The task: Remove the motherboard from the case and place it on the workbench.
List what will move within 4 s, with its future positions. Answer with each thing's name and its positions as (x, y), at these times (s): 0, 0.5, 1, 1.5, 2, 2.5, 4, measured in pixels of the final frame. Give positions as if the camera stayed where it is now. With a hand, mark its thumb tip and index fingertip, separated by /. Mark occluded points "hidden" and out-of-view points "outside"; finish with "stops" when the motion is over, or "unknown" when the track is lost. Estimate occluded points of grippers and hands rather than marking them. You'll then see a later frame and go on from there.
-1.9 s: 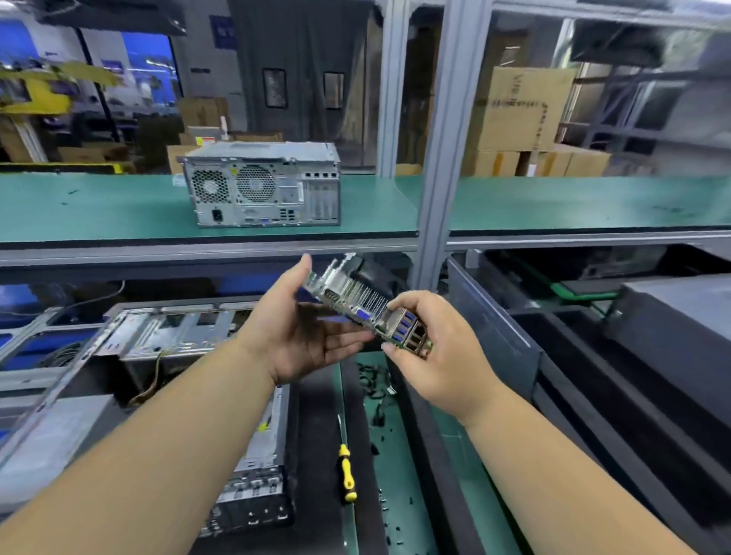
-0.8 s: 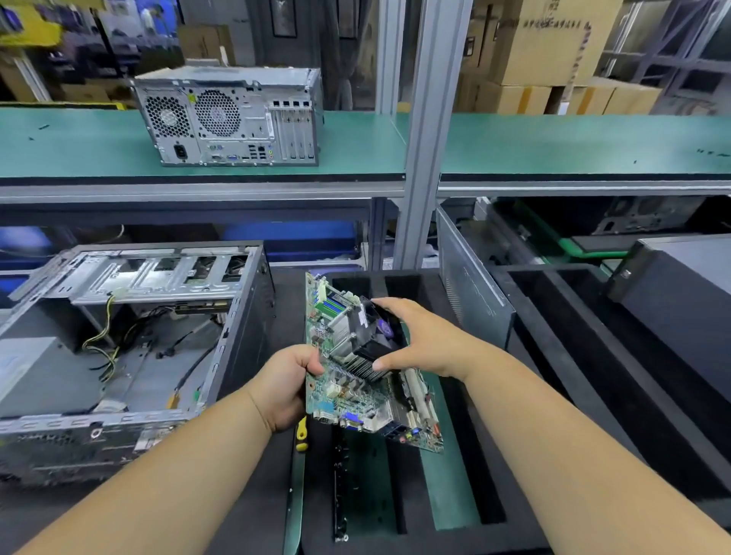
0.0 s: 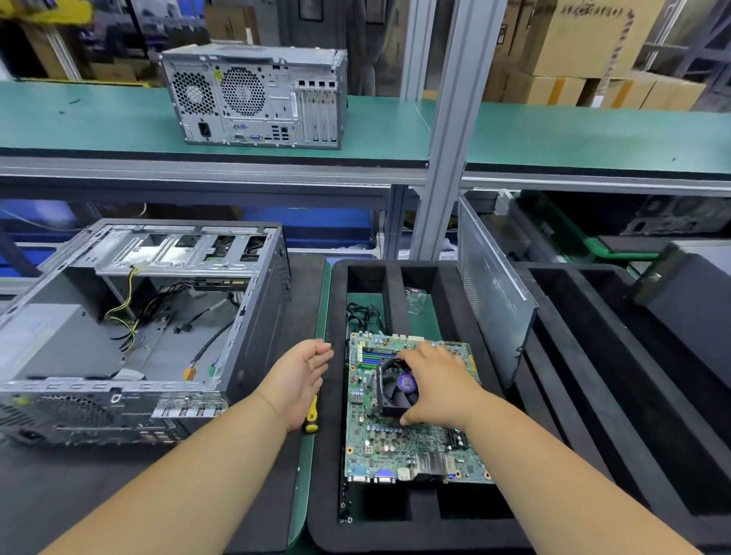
green motherboard with CPU fan: (416, 407) (434, 416) (414, 363) stops
open computer case: (146, 326) (146, 326) (146, 326) (146, 326) (148, 334) (157, 339) (153, 330)
left hand: (329, 350)/(328, 340) (338, 346)/(339, 335) (308, 312)/(325, 289) (120, 320)/(138, 304) (108, 344)/(78, 314) (115, 346)/(89, 311) (51, 336)/(84, 311)
right hand: (396, 422)/(398, 352) (415, 429)/(413, 362) (331, 340)/(334, 314) (186, 353)/(171, 340) (210, 297)/(214, 267) (146, 325)/(124, 306) (186, 310)/(220, 280)

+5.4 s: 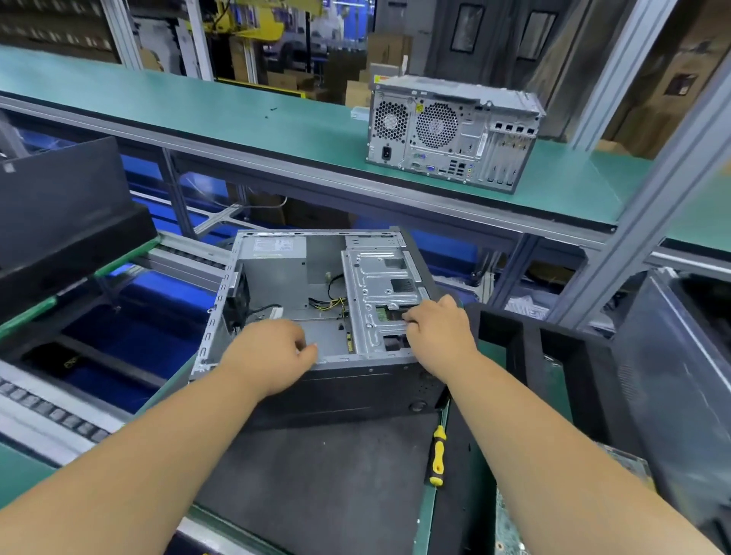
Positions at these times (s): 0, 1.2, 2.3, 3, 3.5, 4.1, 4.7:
open computer case: (329, 326) (328, 323) (345, 318) (314, 310) (320, 314) (326, 319) (330, 302)
left hand: (313, 343)/(298, 354) (268, 320)/(239, 277) (288, 317)/(245, 293) (267, 280)/(240, 238) (264, 274)/(241, 243) (269, 281)/(256, 275) (256, 264)/(261, 257)
right hand: (414, 316)/(404, 313) (353, 348)/(370, 364) (404, 286)/(434, 265) (384, 314)/(432, 318) (409, 296)/(446, 313) (424, 310)/(432, 314) (430, 310)/(441, 305)

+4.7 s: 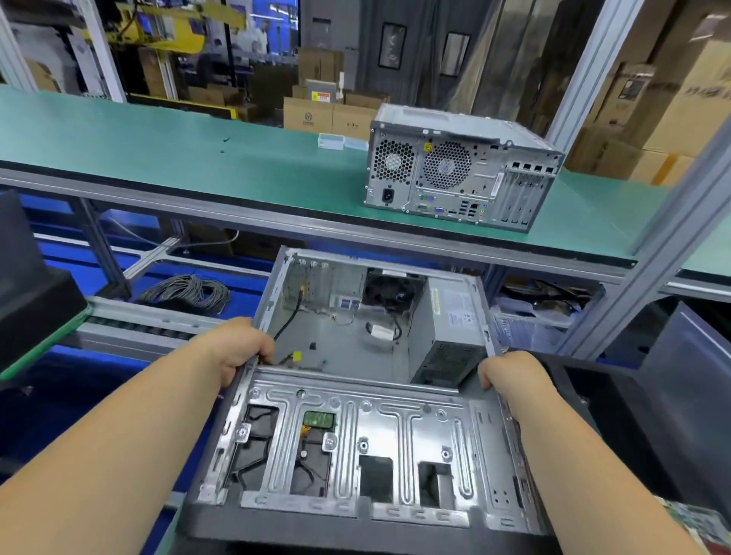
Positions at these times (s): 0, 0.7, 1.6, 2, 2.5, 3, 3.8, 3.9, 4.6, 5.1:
open computer case: (371, 400) (392, 312) (391, 362) (390, 365) (387, 352) (392, 313) (392, 289) (390, 290) (391, 299) (391, 299)
left hand: (263, 362)/(266, 348) (274, 318)/(268, 268) (264, 384)/(263, 346) (284, 406)/(273, 395) (287, 380)/(266, 394) (307, 340)/(279, 351) (351, 347)/(334, 366) (354, 346)/(335, 368) (389, 402)/(392, 409) (497, 472)/(505, 475)
right hand: (487, 387)/(493, 376) (504, 343)/(511, 347) (507, 417)/(510, 393) (473, 442)/(500, 404) (451, 454)/(485, 412) (447, 409)/(475, 380) (469, 404)/(481, 380) (469, 403)/(484, 378) (503, 433)/(514, 402) (640, 533)/(667, 513)

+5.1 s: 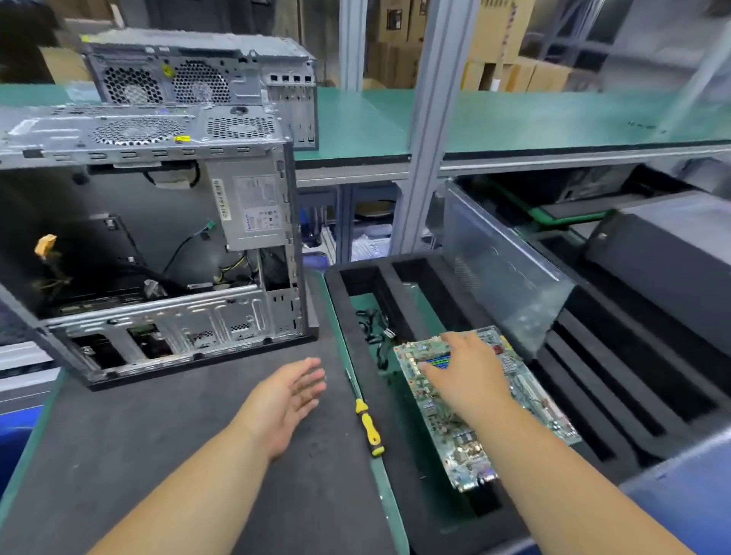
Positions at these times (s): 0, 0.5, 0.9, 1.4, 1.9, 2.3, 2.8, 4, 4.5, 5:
green motherboard with CPU fan: (485, 403) (497, 401) (494, 403) (420, 408) (265, 450) (215, 467) (227, 462) (236, 462) stops
yellow and black screwdriver: (365, 418) (365, 418) (365, 418) (365, 418) (365, 418) (365, 418) (365, 418) hidden (362, 412) (354, 378)
left hand: (310, 363)/(321, 363) (382, 370)/(388, 370) (378, 380)/(381, 378) (324, 402)/(329, 398) (171, 454)/(177, 435) (115, 478)/(122, 450) (137, 457)/(139, 442) (195, 463)/(169, 421) (230, 459)/(205, 406) (235, 465)/(207, 401)
right hand: (420, 359)/(441, 338) (442, 394)/(473, 343) (445, 398)/(465, 354) (375, 404)/(397, 347) (197, 463)/(247, 380) (130, 493)/(196, 397) (139, 476)/(209, 400) (332, 412)/(333, 398) (372, 441)/(383, 425) (347, 371)/(352, 381)

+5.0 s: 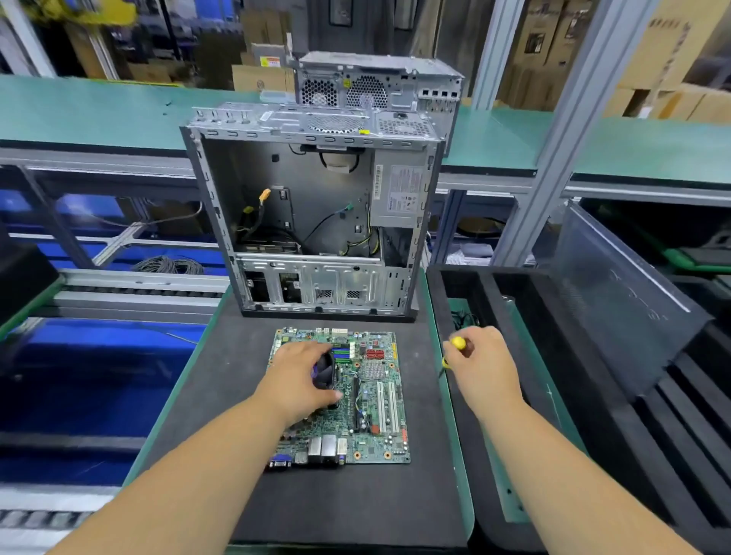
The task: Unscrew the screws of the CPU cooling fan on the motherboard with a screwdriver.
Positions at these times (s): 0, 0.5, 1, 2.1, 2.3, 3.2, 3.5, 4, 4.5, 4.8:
yellow and black screwdriver: (452, 350) (372, 327) (364, 348) (341, 347) (336, 346) (331, 340) (332, 340) (339, 342) (341, 340) (332, 341)
left hand: (342, 391)/(328, 339) (345, 412)/(331, 344) (349, 400)/(331, 357) (350, 404)/(339, 360) (343, 408)/(338, 353) (336, 406)/(328, 368) (333, 407)/(329, 365) (336, 397)/(332, 357) (334, 367)/(315, 355) (333, 366)/(317, 350)
right hand: (448, 343)/(450, 352) (386, 306)/(378, 311) (355, 335)/(352, 335) (339, 322)/(332, 345) (336, 318)/(332, 330) (329, 314)/(329, 326) (342, 310)/(327, 333) (344, 316)/(336, 332) (340, 324)/(339, 342) (332, 317)/(328, 331)

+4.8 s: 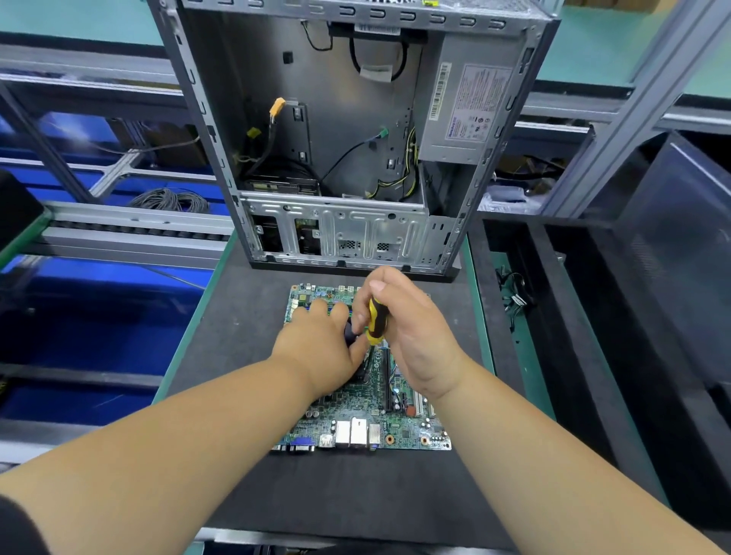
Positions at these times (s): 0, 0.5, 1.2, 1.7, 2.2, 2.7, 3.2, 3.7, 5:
right hand: (371, 286)/(364, 303) (374, 293)/(373, 327) (376, 282)/(374, 322) (373, 293)/(360, 315) (375, 292)/(368, 311) (379, 280)/(376, 323) (387, 279)/(365, 310) (380, 290)/(371, 307) (369, 289)/(365, 310)

